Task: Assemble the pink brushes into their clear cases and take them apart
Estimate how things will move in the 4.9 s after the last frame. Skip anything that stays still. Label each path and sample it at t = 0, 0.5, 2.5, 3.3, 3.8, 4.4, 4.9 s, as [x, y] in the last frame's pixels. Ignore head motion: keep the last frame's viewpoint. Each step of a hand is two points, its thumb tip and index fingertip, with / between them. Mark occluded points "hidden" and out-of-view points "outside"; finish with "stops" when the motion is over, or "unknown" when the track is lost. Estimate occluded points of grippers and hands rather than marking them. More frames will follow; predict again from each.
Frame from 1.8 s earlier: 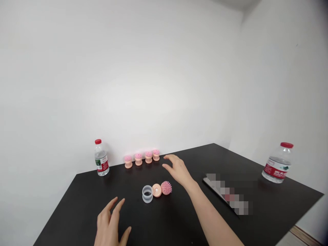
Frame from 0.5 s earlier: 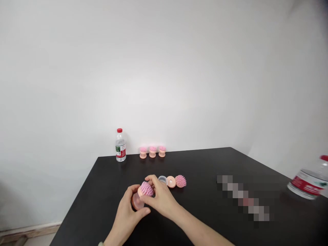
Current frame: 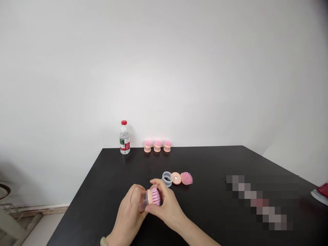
pink bristle brush head: [154, 197] [152, 197] [138, 182] stops
clear plastic brush case: [145, 199] [142, 199] hidden [137, 189] [136, 193] [121, 179] [120, 180]
peach round brush cap: [141, 202] hidden hidden [144, 190] [144, 195] [152, 182] [147, 184]
right hand: [147, 210]/[149, 184] [149, 209]/[147, 193] [135, 192]/[132, 173] [139, 200]/[141, 185] [141, 203]/[140, 185] [151, 190]/[150, 174] [147, 191]/[143, 176]

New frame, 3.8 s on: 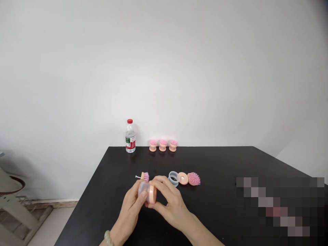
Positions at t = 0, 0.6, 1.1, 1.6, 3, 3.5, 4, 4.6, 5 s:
pink bristle brush head: [145, 177] [145, 177] [145, 177] [145, 177] [143, 178] [141, 182] [141, 182] [141, 183] [141, 185]
clear plastic brush case: [144, 192] [128, 177] [127, 178] [132, 181] hidden hidden hidden hidden hidden
peach round brush cap: [152, 194] [159, 181] [153, 183] stops
left hand: [147, 189]/[151, 191] [132, 175]/[128, 169] [129, 180]/[125, 176] [132, 186]/[131, 176] [141, 180]/[142, 174] [137, 186]/[138, 179] [137, 187]/[138, 172] [137, 189]/[141, 179] [139, 188]/[139, 172]
right hand: [148, 202]/[147, 184] [158, 189]/[157, 173] [154, 190]/[149, 175] [151, 189]/[146, 175] [151, 193]/[147, 180] [146, 193]/[148, 179] [145, 196]/[146, 174] [151, 192]/[147, 177] [152, 193]/[148, 175]

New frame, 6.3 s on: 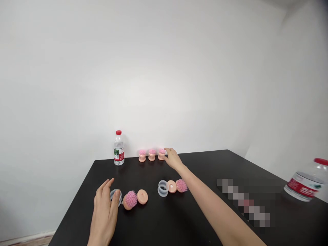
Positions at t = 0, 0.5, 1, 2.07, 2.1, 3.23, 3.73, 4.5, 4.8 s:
pink bristle brush head: [161, 152] [160, 153] [154, 182] [153, 208] [154, 209] [157, 217] [180, 186] [180, 165] [182, 166]
clear plastic brush case: [161, 156] [160, 157] [148, 187] [143, 213] [143, 213] [145, 228] [141, 227] [145, 220] [146, 218]
peach round brush cap: [161, 159] [160, 159] [142, 191] [137, 217] [137, 218] [141, 233] [138, 234] [145, 230] [148, 229]
left hand: [115, 188]/[114, 180] [114, 187]/[113, 179] [142, 209]/[136, 190] [152, 220]/[145, 208] [152, 220]/[145, 207] [154, 224]/[153, 225] [137, 224]/[150, 222] unknown
right hand: [162, 156]/[163, 150] [158, 153]/[160, 150] [151, 185]/[150, 176] [148, 229]/[146, 197] [148, 227]/[146, 197] [154, 238]/[149, 209] [177, 194]/[175, 176] [177, 165]/[179, 159] [177, 167]/[176, 160]

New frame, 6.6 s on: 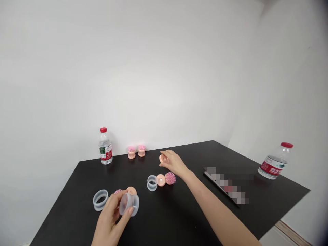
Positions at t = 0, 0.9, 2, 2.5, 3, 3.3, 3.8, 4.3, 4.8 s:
clear plastic brush case: [129, 204] [131, 205] [155, 164] stops
pink bristle brush head: [141, 148] [141, 148] [141, 148] [140, 148] [140, 145] [132, 192] [138, 209] [137, 209] [138, 217]
clear plastic brush case: [141, 152] [141, 152] [141, 152] [140, 153] [138, 149] [126, 201] [128, 214] [127, 216] [128, 225]
peach round brush cap: [141, 154] [141, 154] [141, 154] [140, 155] [136, 152] [122, 207] [123, 214] [124, 221] [124, 229]
left hand: [133, 203]/[129, 194] [133, 210]/[127, 193] [128, 209]/[127, 194] unknown
right hand: [160, 165]/[158, 154] [143, 202]/[136, 181] [152, 161]/[152, 157] [139, 150]/[141, 147] [137, 149]/[141, 142] [130, 199]/[131, 178] [128, 230]/[130, 201] [126, 229]/[132, 200] [134, 243]/[132, 206]

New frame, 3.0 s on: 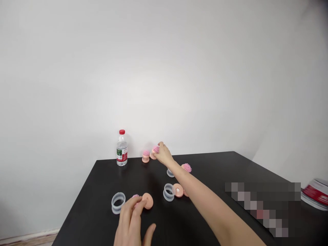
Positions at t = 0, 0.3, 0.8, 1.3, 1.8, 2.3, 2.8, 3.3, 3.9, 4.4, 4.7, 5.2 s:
pink bristle brush head: [156, 150] [154, 201] [159, 220] [160, 221] [161, 230] [158, 221] [159, 222] outside [159, 173] [152, 171] stops
clear plastic brush case: [154, 154] [149, 211] [150, 225] [151, 227] [152, 238] [149, 229] [151, 230] outside outside outside [152, 235] [146, 219]
peach round brush cap: [153, 156] [145, 217] [146, 224] [147, 233] [149, 242] [145, 232] [147, 233] outside outside outside outside [155, 224]
left hand: [145, 217]/[145, 200] [151, 221]/[144, 201] [152, 227]/[152, 215] [159, 229]/[152, 217] outside/[151, 232] [158, 234]/[147, 224] [160, 233]/[149, 226] outside outside outside outside/[156, 221] [156, 226]/[150, 207]
right hand: [153, 154]/[157, 146] [151, 208]/[151, 185] [149, 242]/[150, 209] [150, 242]/[154, 209] outside/[155, 217] outside/[153, 205] outside/[151, 206] outside/[164, 243] [157, 181]/[156, 171] [150, 180]/[148, 164] [152, 182]/[149, 170] [146, 244]/[147, 215]

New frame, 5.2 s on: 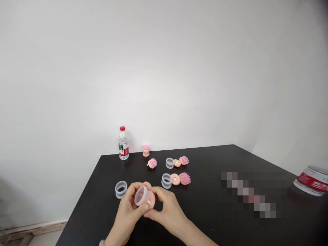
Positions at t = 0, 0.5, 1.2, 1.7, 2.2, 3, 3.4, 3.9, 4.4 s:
clear plastic brush case: [142, 196] [143, 198] [144, 199] [137, 195] [133, 192] [131, 189] [140, 195] [142, 162] [136, 165]
peach round brush cap: [150, 200] [152, 201] [152, 203] [156, 200] [157, 158] [143, 164] [141, 165] hidden hidden
left hand: [151, 201]/[147, 189] [151, 198]/[145, 195] [151, 198]/[146, 195] [142, 189]/[141, 190] [138, 186]/[134, 186] [138, 187]/[132, 181] [145, 198]/[136, 184] [133, 186]/[123, 177] [130, 185]/[121, 176]
right hand: [144, 217]/[144, 196] [147, 208]/[148, 198] [145, 221]/[148, 195] [157, 208]/[156, 191] [157, 161]/[154, 155] [142, 172]/[140, 162] [140, 209]/[134, 188] [141, 165]/[139, 157] [133, 164]/[134, 159]

